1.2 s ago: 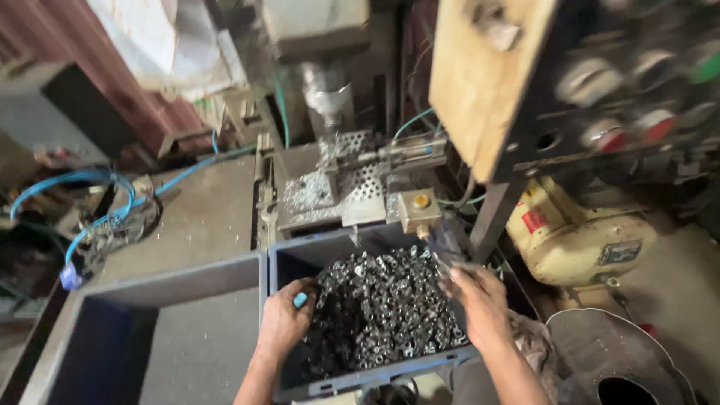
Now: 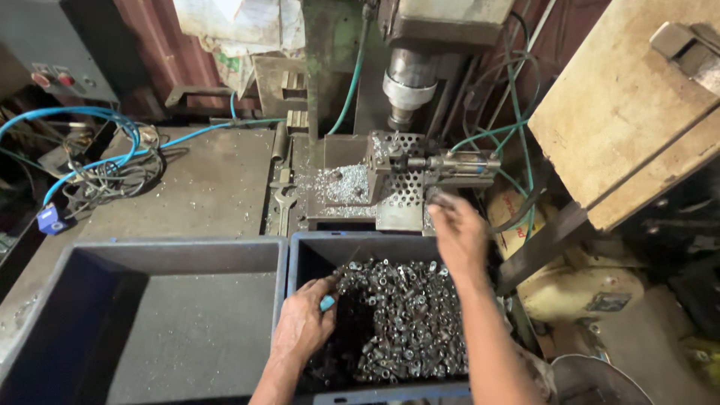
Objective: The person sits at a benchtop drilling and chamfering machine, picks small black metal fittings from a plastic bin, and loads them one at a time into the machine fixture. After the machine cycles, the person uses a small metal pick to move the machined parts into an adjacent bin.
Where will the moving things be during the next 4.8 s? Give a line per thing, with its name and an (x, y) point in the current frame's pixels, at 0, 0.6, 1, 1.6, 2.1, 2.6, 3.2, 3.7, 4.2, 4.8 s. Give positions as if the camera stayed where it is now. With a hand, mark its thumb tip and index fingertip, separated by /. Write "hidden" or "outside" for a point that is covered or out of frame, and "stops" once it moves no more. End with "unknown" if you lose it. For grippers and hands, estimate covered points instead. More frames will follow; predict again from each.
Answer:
metal pick with light blue handle: (336, 283) (362, 356) (365, 335) (363, 330) (364, 337) (344, 344) (336, 343) (307, 279) (309, 239) (340, 209)
left hand: (334, 296)/(337, 278) (351, 378)/(356, 334) (358, 389)/(359, 356) (361, 369)/(365, 351) (363, 379)/(366, 357) (344, 364)/(347, 342) (340, 356)/(339, 329) (308, 289)/(306, 275) (297, 248)/(301, 239) (329, 217)/(325, 207)
right hand: (435, 208)/(439, 196) (472, 306)/(486, 278) (490, 352)/(503, 345) (484, 316)/(494, 315) (478, 341)/(489, 329) (460, 345)/(466, 338) (449, 345)/(459, 332) (444, 345)/(455, 333) (445, 352)/(454, 335) (442, 352)/(452, 334)

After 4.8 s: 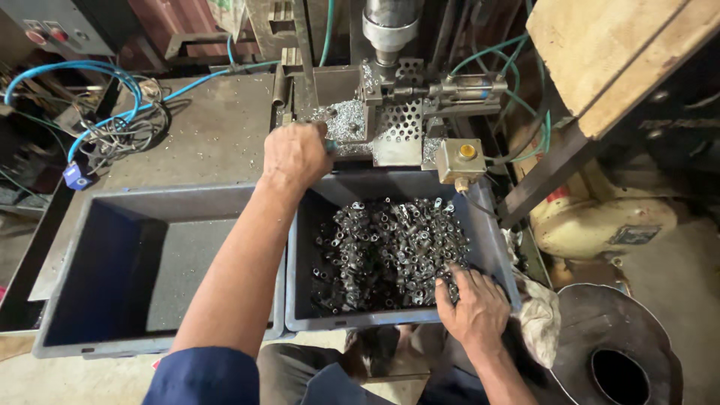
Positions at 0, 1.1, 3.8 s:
metal pick with light blue handle: (335, 145) (312, 161) (312, 161)
empty blue-grey plastic bin: (158, 270) (158, 270) (218, 274)
left hand: (323, 153)/(319, 143) (319, 168)/(278, 147) (191, 338)/(205, 334)

